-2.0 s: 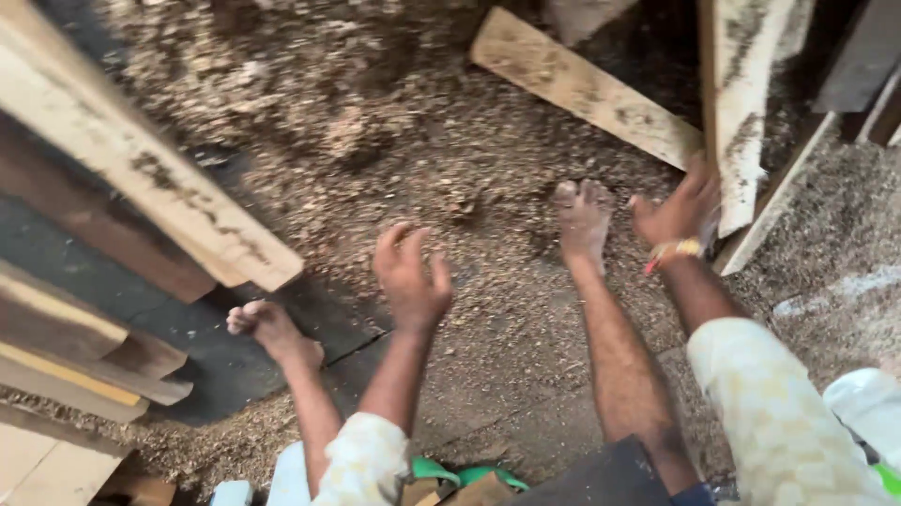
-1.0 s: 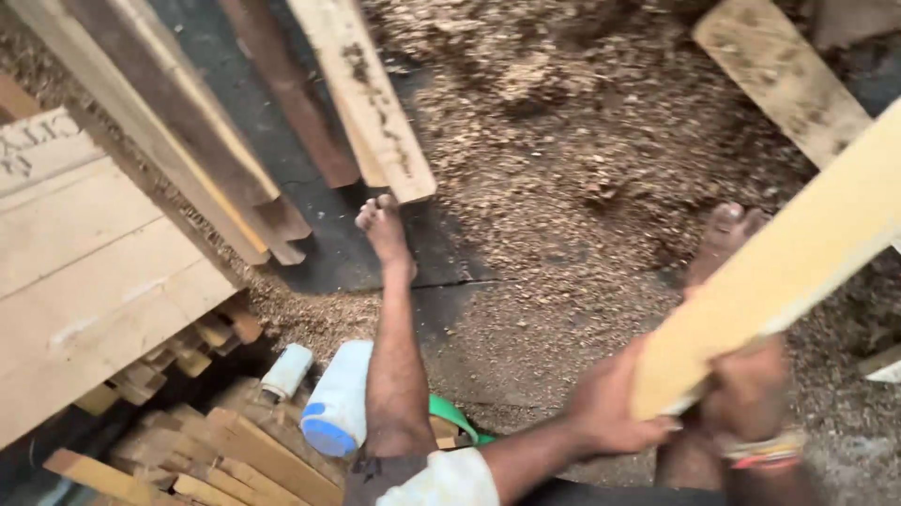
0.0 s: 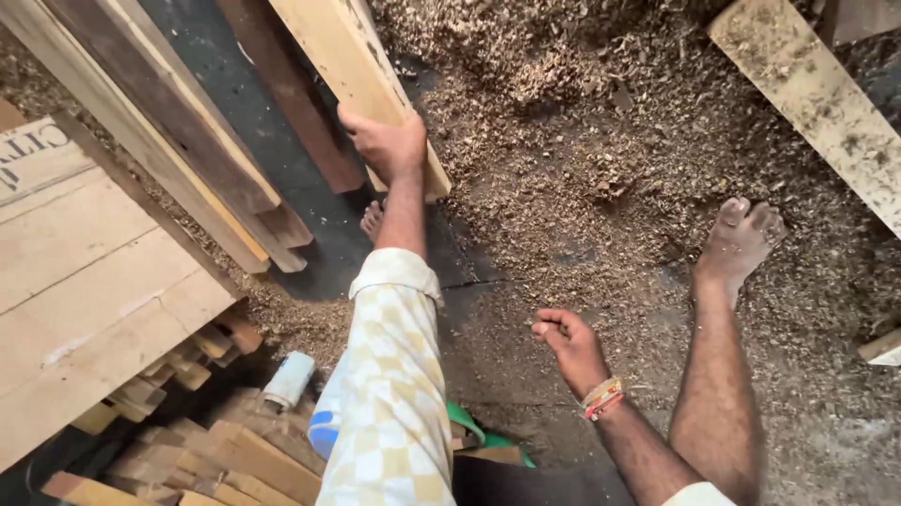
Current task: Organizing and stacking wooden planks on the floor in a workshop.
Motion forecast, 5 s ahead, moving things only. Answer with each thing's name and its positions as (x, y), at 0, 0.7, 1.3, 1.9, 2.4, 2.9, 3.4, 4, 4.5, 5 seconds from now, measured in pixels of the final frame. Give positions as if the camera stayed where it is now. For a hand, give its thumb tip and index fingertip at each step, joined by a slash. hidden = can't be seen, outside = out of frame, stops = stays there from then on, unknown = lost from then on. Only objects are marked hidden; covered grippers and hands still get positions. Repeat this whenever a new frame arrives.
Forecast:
pale yellow plank: (335, 49) (354, 52) (356, 57) (361, 61) (350, 68) (348, 71) (348, 71) (348, 71) hidden hidden
pale flat plank: (824, 110) (824, 110) (824, 110) (824, 110) (824, 110) (824, 110) (854, 190) (478, 143) (349, 72) (354, 118)
left hand: (407, 114)/(336, 109) (416, 110)/(358, 118) (426, 110)/(365, 123) (426, 103)/(367, 119) (396, 120)/(346, 130) (498, 140)/(443, 115) (674, 314)/(674, 296) (543, 339)/(472, 257) (395, 163)/(324, 126) (671, 197)/(665, 151)
right hand: (543, 328)/(540, 316) (534, 327)/(530, 316) (532, 329)/(528, 318) (534, 328)/(530, 317) (536, 326)/(532, 316) (778, 225)/(806, 210) outside (499, 276)/(484, 228) (455, 165)/(459, 128) outside

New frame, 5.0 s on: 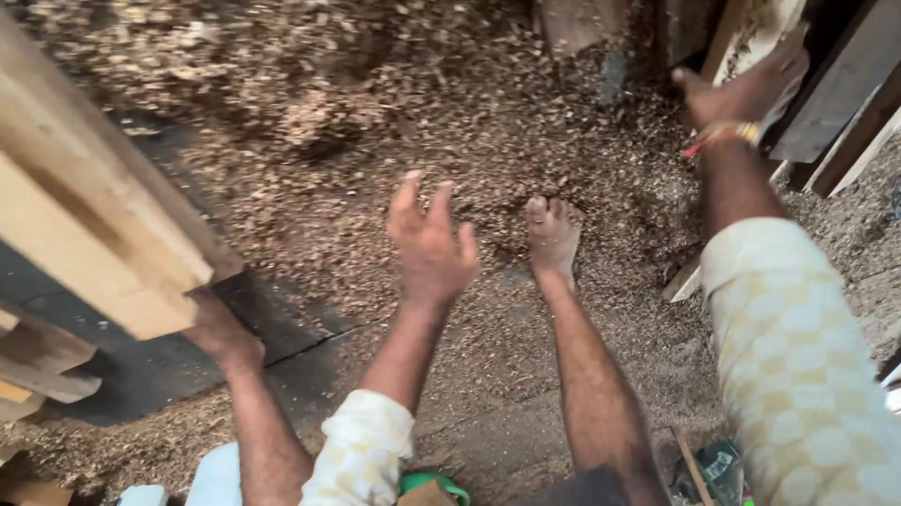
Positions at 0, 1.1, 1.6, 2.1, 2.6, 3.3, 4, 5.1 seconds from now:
orange-tan plank with cross mark: (749, 39) (561, 212) (91, 237) outside outside (88, 182) outside outside
short dark board with pale edge: hidden (797, 109) (569, 217) (507, 218) (493, 203) (501, 172) stops
left hand: (464, 226)/(442, 185) (501, 484)/(485, 404) (277, 398)/(213, 366) (133, 258)/outside (59, 256)/(9, 242) (8, 150)/(86, 119) outside/(78, 102) outside
right hand: (678, 76)/(800, 30) (811, 176)/(763, 126) (547, 312)/(536, 259) (462, 336)/(478, 296) (442, 313)/(490, 279) (84, 57)/(54, 62) outside (398, 373)/(401, 375)

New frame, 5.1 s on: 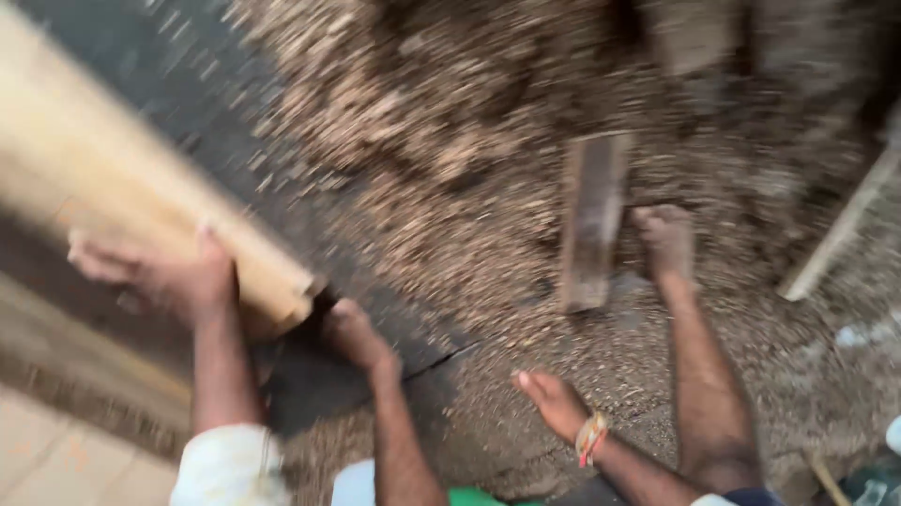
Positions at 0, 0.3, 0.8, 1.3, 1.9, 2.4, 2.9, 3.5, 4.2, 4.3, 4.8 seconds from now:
orange-tan plank with cross mark: (127, 190) (157, 256) stops
grey-brown plank: hidden outside outside outside (831, 95) (793, 89) (737, 174) (747, 283) (402, 376) (395, 360) hidden
pinkish plank with pale edge: hidden outside outside outside (890, 41) (817, 79) (782, 160) (740, 230) (250, 203) (254, 203) (278, 198)
left hand: (212, 232)/(88, 240) (548, 211)/(522, 172) outside/(879, 55) (882, 66)/(817, 26) (751, 123)/(750, 138) (780, 257)/(739, 223) (687, 367)/(634, 295) (599, 456)/(542, 378) (370, 295)/(297, 304) (361, 281)/(292, 289) (367, 226)/(305, 238)
right hand: (517, 382)/(516, 386) (561, 375)/(561, 345) (804, 277)/(806, 266) outside (813, 213)/(844, 170) (755, 321)/(728, 279) unknown

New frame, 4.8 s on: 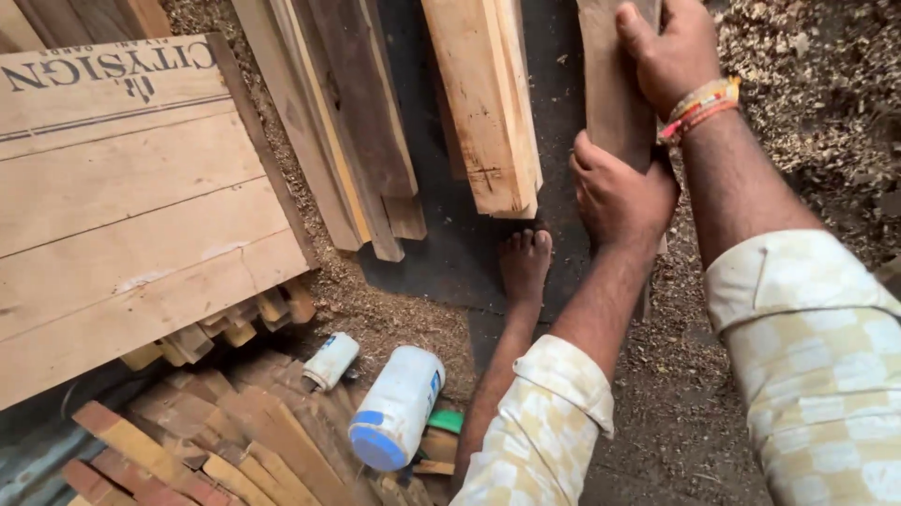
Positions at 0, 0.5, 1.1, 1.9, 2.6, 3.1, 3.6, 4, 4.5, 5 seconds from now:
pinkish plank with pale edge: (615, 70) (621, 56) (745, 67) (745, 67) (745, 67) (745, 67) (745, 67) (745, 67) hidden hidden
long dark brown plank: hidden hidden hidden outside outside outside (801, 235) (511, 255) (527, 240) (583, 244)
smooth dark plank: hidden hidden hidden hidden hidden outside outside (667, 133) (601, 122) hidden
left hand: (656, 157)/(580, 132) (665, 171)/(647, 107) outside outside outside outside outside/(674, 454) (537, 468)/(526, 374) (526, 455)/(538, 401) (598, 402)/(603, 356)
right hand: (622, 12)/(627, 4) (764, 263)/(792, 226) outside outside outside outside outside (654, 224)/(666, 177) (596, 170)/(605, 143) (510, 213)/(573, 121)

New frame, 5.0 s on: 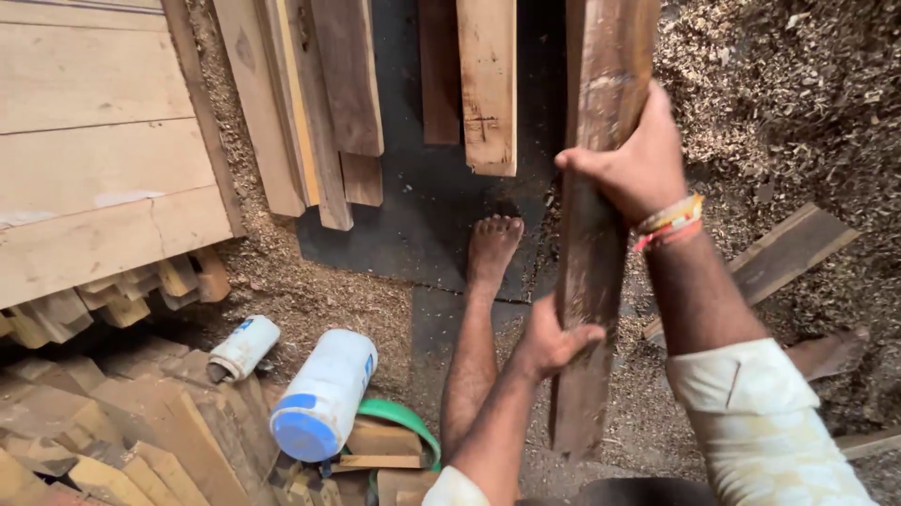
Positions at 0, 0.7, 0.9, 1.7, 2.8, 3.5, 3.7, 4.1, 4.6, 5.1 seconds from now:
short dark board with pale edge: (774, 260) (774, 260) (774, 260) (774, 260) (774, 260) (776, 284) (728, 264) (666, 306) stops
long dark brown plank: (598, 197) (610, 131) (611, 146) (571, 128) (549, 171) stops
long pale plank: outside outside outside outside outside outside (882, 406) outside outside (858, 387)
left hand: (606, 336)/(597, 303) (632, 318)/(608, 282) (623, 340)/(616, 306) (574, 309)/(575, 285) (644, 340)/(642, 322) (724, 344)/(701, 300) (695, 325)/(673, 289) (663, 419)/(655, 398) (684, 438)/(685, 412) (711, 419)/(708, 387)
right hand: (560, 153)/(617, 80) (632, 68)/(675, 28) (612, 89)/(604, 70) (579, 88)/(583, 69) (574, 183)/(602, 158) (852, 430)/(895, 450) (823, 424)/(851, 435) (871, 341)/(843, 346) outside outside/(884, 364)

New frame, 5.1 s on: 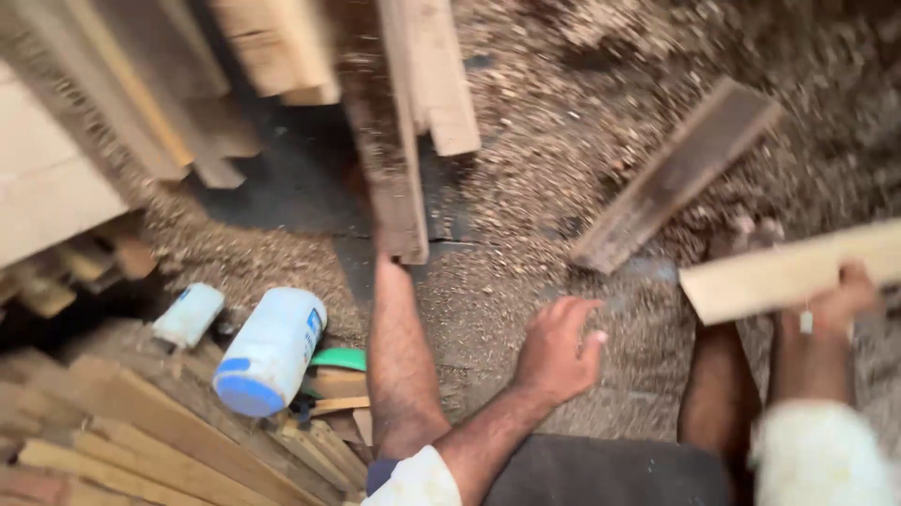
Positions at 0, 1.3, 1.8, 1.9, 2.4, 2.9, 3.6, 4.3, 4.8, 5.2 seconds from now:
orange-tan plank with cross mark: (260, 42) (260, 42) (260, 42) (260, 42) (260, 42) (260, 42) (260, 42) outside (393, 24) (393, 24)
long pale plank: (802, 270) outside outside outside outside outside outside outside outside (497, 26)
left hand: (599, 335)/(597, 301) (302, 197)/(275, 165) (332, 155)/(326, 162) (338, 139)/(304, 162) (415, 148)/(433, 153) (416, 146)/(433, 148) (411, 124)/(414, 111) outside (355, 144)/(374, 145) (426, 125)/(443, 121)
right hand: (855, 259)/(832, 241) (359, 46)/(381, 62) outside outside outside outside outside outside outside (504, 66)/(490, 67)

